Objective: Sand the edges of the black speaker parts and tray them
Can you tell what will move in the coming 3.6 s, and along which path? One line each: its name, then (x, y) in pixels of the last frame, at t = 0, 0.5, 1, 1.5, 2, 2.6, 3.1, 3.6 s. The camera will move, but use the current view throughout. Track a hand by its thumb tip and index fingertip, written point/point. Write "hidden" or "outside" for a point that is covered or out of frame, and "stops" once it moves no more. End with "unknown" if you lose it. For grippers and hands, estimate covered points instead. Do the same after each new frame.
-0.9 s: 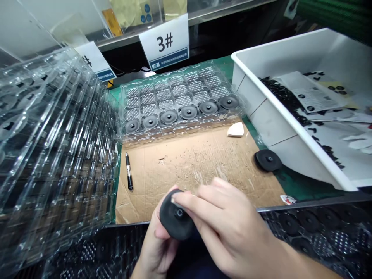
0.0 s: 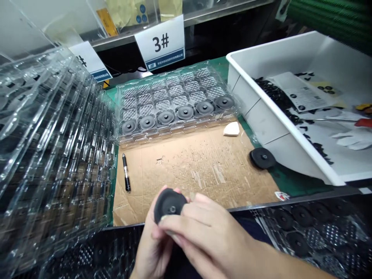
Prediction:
black rounded speaker part: (170, 210) (179, 215) (169, 218) (171, 217) (165, 208) (173, 210) (176, 216) (180, 222)
white wedge sanding sponge: (170, 229) (192, 211) (197, 204) (177, 204) (208, 237) (173, 222) (166, 226) (188, 175)
left hand: (164, 219)/(166, 191) (162, 221)/(174, 192) (148, 227)/(165, 189) (157, 222)/(165, 195) (147, 226)/(158, 184) (171, 225)/(169, 190) unknown
right hand: (178, 232)/(160, 229) (206, 213)/(185, 215) (201, 199)/(192, 193) (191, 207)/(170, 204) (214, 231)/(198, 220) (178, 225)/(160, 219) (190, 232)/(168, 227) (192, 179)/(178, 175)

